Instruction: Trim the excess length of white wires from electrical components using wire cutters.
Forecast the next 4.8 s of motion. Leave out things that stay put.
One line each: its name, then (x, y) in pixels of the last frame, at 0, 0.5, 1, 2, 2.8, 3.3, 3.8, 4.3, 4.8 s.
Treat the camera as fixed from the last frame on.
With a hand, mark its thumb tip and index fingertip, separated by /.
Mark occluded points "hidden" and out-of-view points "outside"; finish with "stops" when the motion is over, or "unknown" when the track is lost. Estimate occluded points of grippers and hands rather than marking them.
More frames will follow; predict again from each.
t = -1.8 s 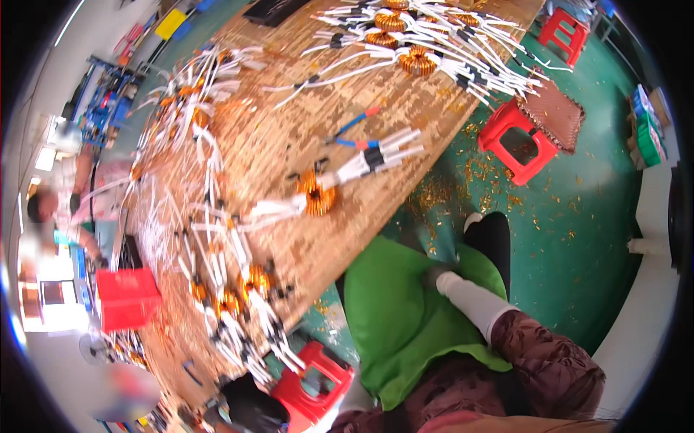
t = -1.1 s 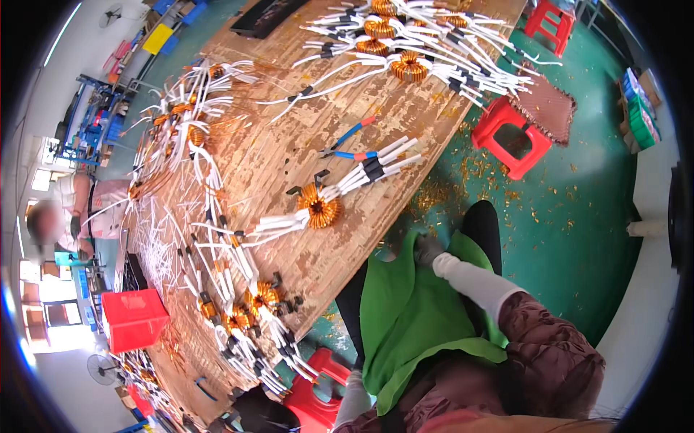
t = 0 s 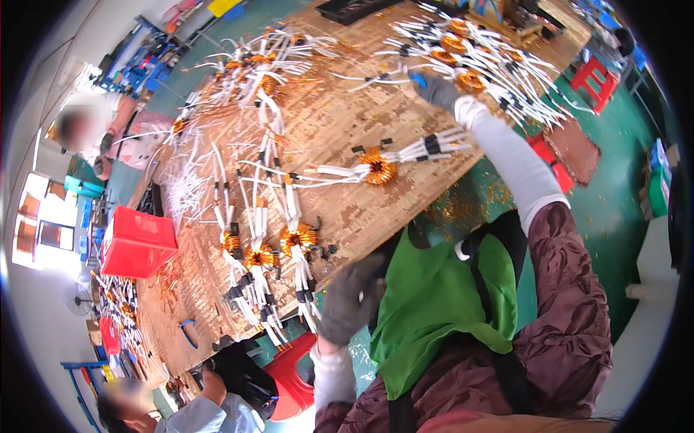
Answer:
blue-handled wire cutters: (418, 79) (521, 205) (480, 224) (468, 203) (468, 196) (479, 191) (465, 216) (489, 225) (464, 214)
copper coil with white wires: (377, 166) (368, 161) (349, 169) (361, 188) (361, 192) (369, 178) (362, 189) (357, 191) (362, 188)
left hand: (383, 284)/(381, 260) (426, 149)/(427, 144) (399, 161)/(392, 137) (456, 179)/(455, 177) (456, 176)/(455, 172) (455, 180)/(456, 182) (471, 206)/(457, 195) (467, 210)/(448, 193) (457, 183)/(456, 180)
right hand: (416, 84)/(415, 76) (515, 221)/(511, 203) (473, 240)/(472, 223) (462, 222)/(468, 200) (467, 209)/(480, 190) (481, 196)/(487, 167) (457, 233)/(458, 221) (474, 239)/(477, 220) (455, 233)/(462, 207)

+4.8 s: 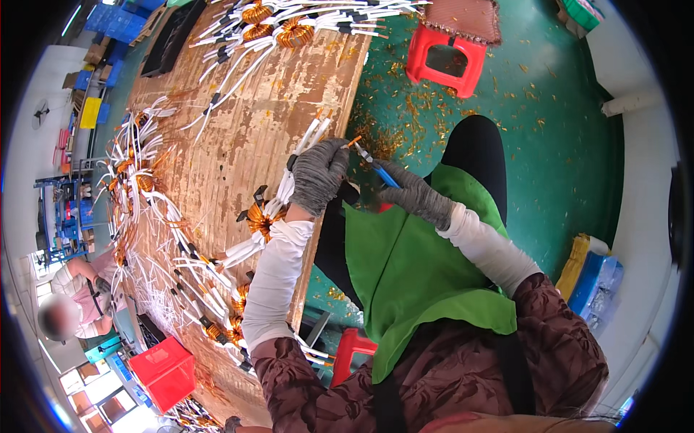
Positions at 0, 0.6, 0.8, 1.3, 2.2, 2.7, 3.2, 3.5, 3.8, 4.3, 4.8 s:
blue-handled wire cutters: (380, 171) (376, 173) (378, 165) (381, 159) (399, 141) (378, 150) (370, 151) (370, 141) (371, 145) (385, 172) (427, 134)
left hand: (347, 150)/(346, 146) (350, 151)/(350, 145) (345, 149)/(345, 142) (352, 151)/(347, 139) (344, 144)/(335, 133) (341, 144)/(337, 138) (340, 140)/(336, 135) (335, 147)/(340, 148) (341, 146)/(342, 140) (375, 162)/(357, 154) (353, 138)/(338, 126)
right hand: (381, 198)/(375, 164) (381, 197)/(372, 182) (380, 187)/(373, 155) (383, 176)/(371, 144) (405, 164)/(401, 132) (390, 170)/(372, 137) (385, 181)/(364, 159) (384, 149)/(360, 116) (379, 161)/(360, 133) (394, 192)/(381, 174) (426, 151)/(423, 127)

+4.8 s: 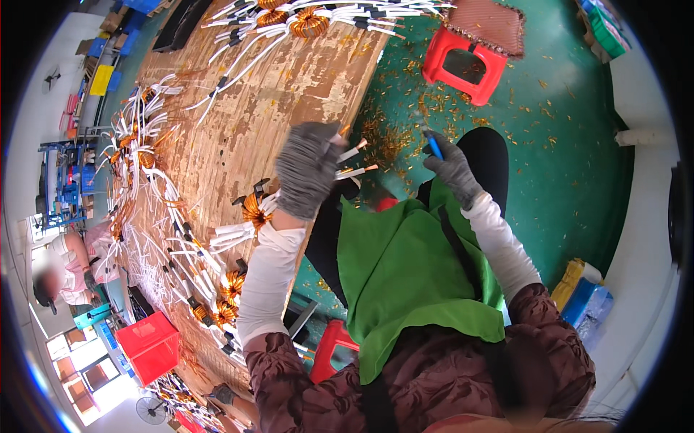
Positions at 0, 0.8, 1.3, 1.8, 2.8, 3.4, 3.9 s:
blue-handled wire cutters: (432, 141) (370, 151) (370, 151) (376, 168) (430, 168) (421, 171) (434, 176)
copper coil with white wires: (260, 210) (260, 212) (254, 204) (259, 213) (263, 213) (229, 199) (271, 139)
left hand: (352, 141)/(339, 126) (341, 142)/(335, 138) (333, 148)/(335, 147) (357, 152)/(348, 150) (282, 231)/(255, 200) (234, 203)/(224, 184) (281, 136)/(259, 117)
right hand: (428, 158)/(429, 133) (378, 165)/(367, 134) (375, 162)/(363, 130) (379, 186)/(366, 163) (425, 181)/(421, 165) (419, 186)/(414, 170) (431, 186)/(430, 172)

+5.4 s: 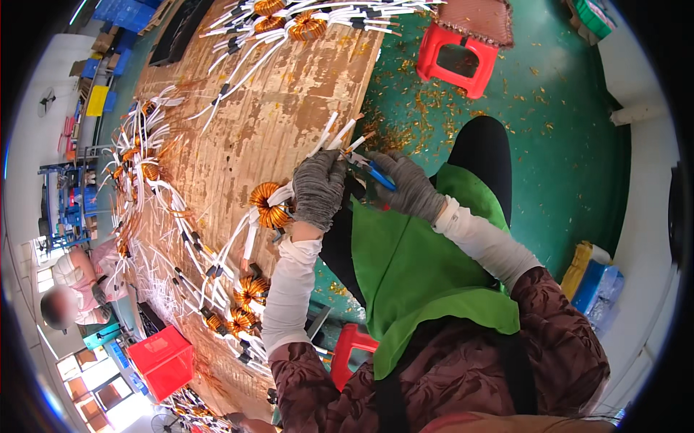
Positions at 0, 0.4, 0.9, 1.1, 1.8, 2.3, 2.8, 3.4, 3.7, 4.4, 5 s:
blue-handled wire cutters: (374, 171) (366, 173) (372, 174) (379, 184) (416, 160) (371, 150) (363, 148) (359, 154) (358, 139) (384, 168) (402, 155)
left hand: (342, 163)/(338, 153) (334, 158)/(333, 154) (347, 164)/(344, 156) (364, 176)/(349, 161) (331, 145)/(328, 139) (325, 152)/(328, 144) (317, 148)/(321, 139) (322, 151)/(325, 144) (317, 160)/(326, 153) (367, 164)/(347, 158) (357, 162)/(342, 153)
right hand: (383, 186)/(373, 154) (376, 195)/(363, 166) (378, 189)/(363, 163) (386, 208)/(372, 182) (416, 182)/(412, 154) (388, 168)/(371, 130) (382, 165)/(363, 130) (374, 180)/(356, 153) (377, 141)/(339, 116) (395, 192)/(378, 165) (405, 186)/(397, 150)

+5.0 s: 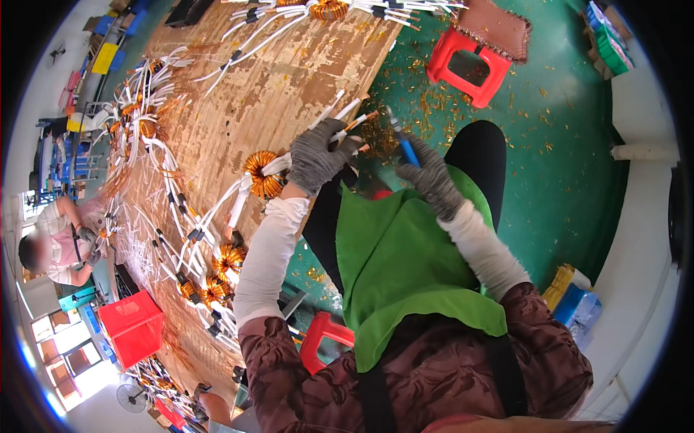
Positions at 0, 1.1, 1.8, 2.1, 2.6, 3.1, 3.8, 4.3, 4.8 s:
blue-handled wire cutters: (403, 143) (369, 124) (384, 156) (465, 123) (403, 114) (354, 112) (354, 108) (366, 136) (427, 119)
left hand: (358, 142)/(344, 132) (330, 129)/(336, 127) (373, 149)/(356, 142) (369, 145)/(348, 131) (323, 121)/(323, 115) (319, 120)/(322, 114) (310, 131)/(322, 125) (350, 132)/(339, 124) (364, 130)/(345, 122)
right hand: (401, 173)/(399, 137) (378, 133)/(358, 103) (388, 181)/(382, 156) (455, 132)/(453, 115) (413, 137)/(404, 100) (375, 127)/(353, 96) (371, 111)/(335, 85) (382, 160)/(367, 142) (424, 129)/(418, 124)

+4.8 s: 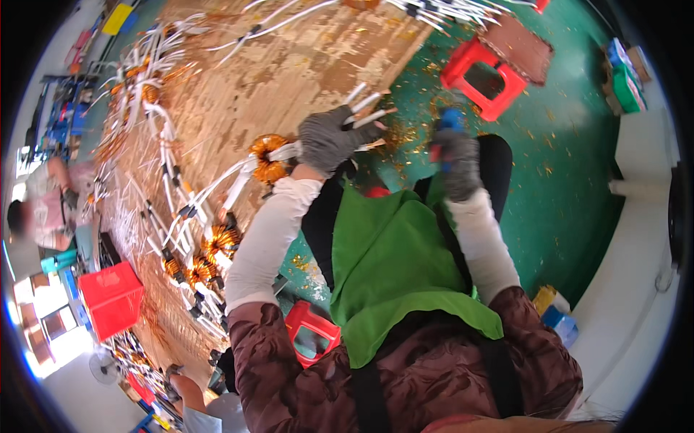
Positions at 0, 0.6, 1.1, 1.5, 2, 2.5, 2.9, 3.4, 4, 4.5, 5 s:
blue-handled wire cutters: (448, 128) (473, 142) (465, 150) (463, 155) (460, 159) (451, 158) (442, 161) (444, 154) (448, 159) (449, 173) (437, 178)
copper coil with white wires: (271, 158) (270, 166) (265, 154) outside outside outside outside hidden hidden hidden hidden
copper coil with white wires: (221, 241) (221, 241) (221, 241) (221, 241) (221, 241) (221, 241) (221, 241) (221, 241) (241, 190) (254, 164) (254, 162)
left hand: (385, 127)/(365, 115) (336, 168)/(309, 114) (310, 151)/(311, 142) outside outside outside (210, 78)/(211, 51) (206, 266)/(205, 257) (277, 194)/(283, 199) (345, 171)/(347, 154) (342, 170)/(334, 150)
right hand: (443, 137)/(438, 130) (467, 155)/(466, 137) (459, 160)/(460, 145) (457, 165)/(457, 151) (454, 173)/(453, 156) (445, 169)/(445, 152) (438, 171)/(437, 157) (441, 163)/(438, 151) (442, 167)/(441, 153) (451, 180)/(443, 167) (435, 194)/(431, 176)

